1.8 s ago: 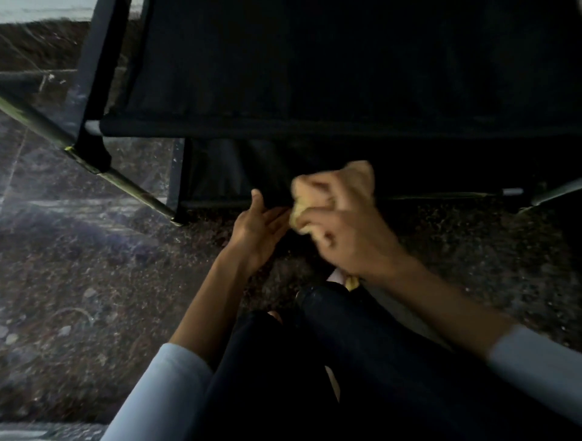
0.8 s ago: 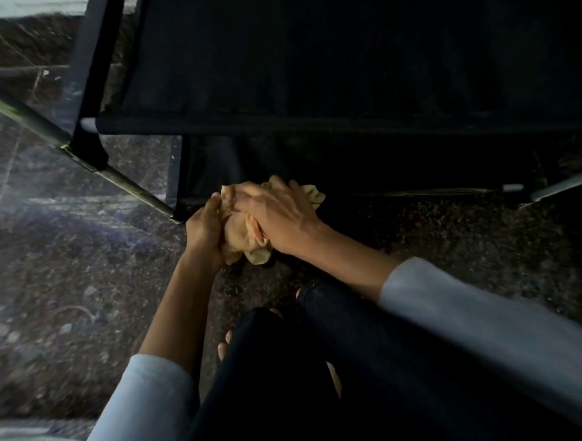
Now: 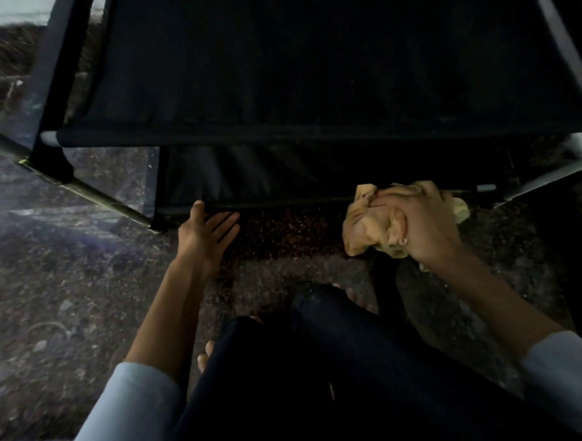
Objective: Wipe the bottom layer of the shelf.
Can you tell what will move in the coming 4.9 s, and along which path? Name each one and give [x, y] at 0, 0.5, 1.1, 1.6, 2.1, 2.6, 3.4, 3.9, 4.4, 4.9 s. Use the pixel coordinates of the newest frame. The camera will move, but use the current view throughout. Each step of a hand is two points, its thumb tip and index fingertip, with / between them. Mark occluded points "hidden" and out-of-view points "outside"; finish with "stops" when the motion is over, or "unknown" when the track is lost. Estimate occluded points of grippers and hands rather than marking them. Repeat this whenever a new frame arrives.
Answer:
yellow and peach cloth: [384, 221] [292, 228] [397, 233] [411, 226] [423, 209] [412, 213] [501, 219] [494, 216] [492, 223] [450, 214]
left hand: [201, 201]/[215, 204] [205, 204]/[213, 200] [282, 208]/[281, 213] [308, 198]/[310, 202] [306, 199]/[318, 206] [307, 200]/[318, 206] [351, 189]/[359, 209] [359, 193]/[364, 196] [359, 193]/[370, 197] [359, 194]/[375, 202]
right hand: [372, 227]/[366, 203] [292, 231]/[275, 202] [383, 237]/[377, 228] [381, 233]/[396, 198] [384, 232]/[389, 198] [371, 243]/[374, 203] [463, 214]/[472, 190] [454, 216]/[469, 188] [446, 226]/[460, 193] [409, 230]/[421, 193]

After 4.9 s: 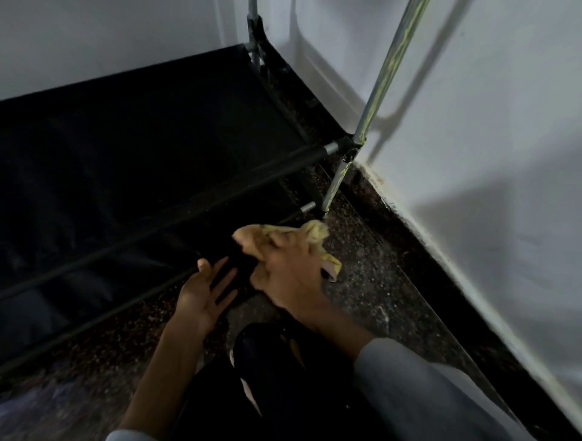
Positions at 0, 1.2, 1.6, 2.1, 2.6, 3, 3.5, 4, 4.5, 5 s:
yellow and peach cloth: [286, 242] [280, 236] [234, 271] [313, 236] [299, 229] [253, 264] [263, 263] [280, 254] [300, 244] [291, 263]
left hand: [206, 257]/[229, 255] [205, 255]/[222, 252] [210, 260]/[229, 260] [206, 255]/[218, 253] [207, 255]/[222, 255] [216, 262]/[232, 263] [207, 256]/[230, 259] [208, 256]/[230, 259] [208, 255]/[230, 256] [186, 274]/[208, 279]
right hand: [259, 271]/[257, 234] [277, 219]/[285, 212] [228, 262]/[231, 255] [269, 248]/[305, 239] [265, 268]/[292, 212] [226, 314]/[222, 258] [227, 288]/[238, 248] [243, 274]/[258, 234] [268, 264]/[281, 228] [280, 256]/[281, 250]

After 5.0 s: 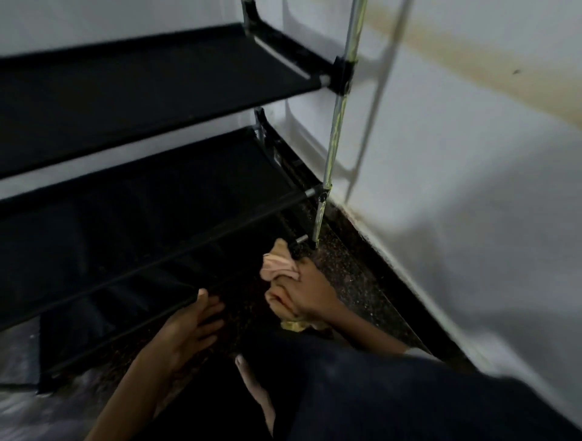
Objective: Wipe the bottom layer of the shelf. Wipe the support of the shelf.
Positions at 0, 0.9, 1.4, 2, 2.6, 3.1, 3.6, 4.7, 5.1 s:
yellow and peach cloth: [284, 282] hidden hidden hidden hidden hidden outside outside outside

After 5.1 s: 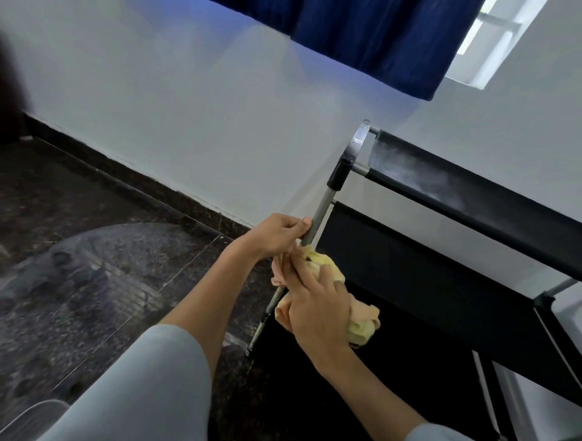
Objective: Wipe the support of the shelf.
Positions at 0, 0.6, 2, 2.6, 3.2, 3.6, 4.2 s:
yellow and peach cloth: [320, 291] [304, 313] [297, 299] [291, 318] [280, 335] [290, 285] [282, 371]
left hand: [311, 219]/[312, 236] [307, 226]/[310, 251] [284, 252]/[294, 273] [284, 272]/[284, 290] [260, 252]/[283, 285] [249, 258]/[276, 293] [246, 273]/[271, 304]
right hand: [277, 310]/[288, 260] [266, 334]/[276, 288] [285, 297]/[285, 274] [274, 322]/[278, 290] [272, 334]/[268, 317] [282, 281]/[284, 262] [268, 373]/[267, 344]

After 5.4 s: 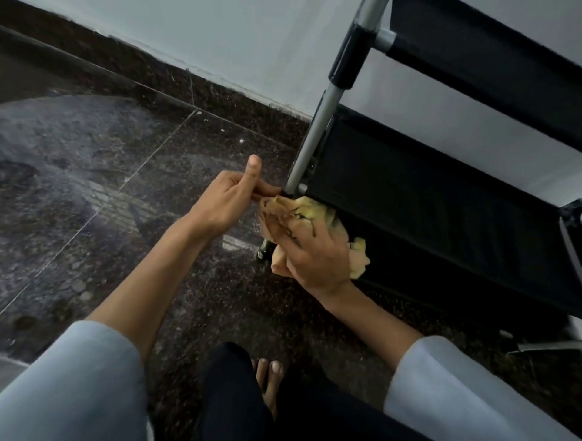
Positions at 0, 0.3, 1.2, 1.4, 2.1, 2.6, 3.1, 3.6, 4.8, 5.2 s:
yellow and peach cloth: [309, 232] [308, 268] [286, 257] [298, 286] [307, 314] [293, 306] [320, 310] [509, 372] outside hidden
left hand: [259, 154]/[282, 194] [289, 173]/[281, 197] [293, 175]/[283, 209] [291, 174]/[287, 210] [274, 197]/[271, 225] [275, 198]/[274, 227] [272, 202]/[268, 228] [374, 217]/[334, 253] unknown
right hand: [278, 239]/[267, 206] [269, 288]/[258, 251] [269, 253]/[276, 227] [269, 289]/[274, 256] [287, 283]/[301, 276] [266, 275]/[278, 260] [287, 279]/[299, 269] [495, 316]/[468, 308] outside unknown

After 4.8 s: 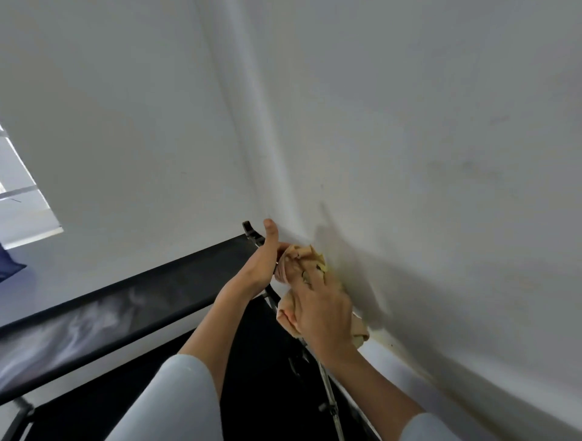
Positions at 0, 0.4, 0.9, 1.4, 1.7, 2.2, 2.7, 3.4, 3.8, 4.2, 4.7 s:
yellow and peach cloth: [309, 291] [311, 283] [311, 283] [319, 338] [336, 341] [312, 329] [323, 400] [315, 411] [304, 365] [316, 372] outside
left hand: [268, 215]/[305, 249] [260, 222]/[300, 246] [261, 220]/[302, 246] [286, 251]/[293, 246] [286, 250]/[293, 245] [286, 248]/[292, 242] [296, 311]/[301, 297] [304, 310]/[314, 310] [306, 318]/[315, 321] [307, 315]/[317, 315] [307, 316]/[316, 315]
right hand: [288, 303]/[291, 268] [300, 276]/[295, 251] [304, 268]/[299, 244] [308, 320]/[301, 305] [289, 352]/[290, 323] [308, 320]/[305, 299] [362, 341]/[326, 356] [328, 360]/[337, 359] [308, 326]/[329, 322] [334, 335]/[335, 334] [341, 397]/[338, 404]

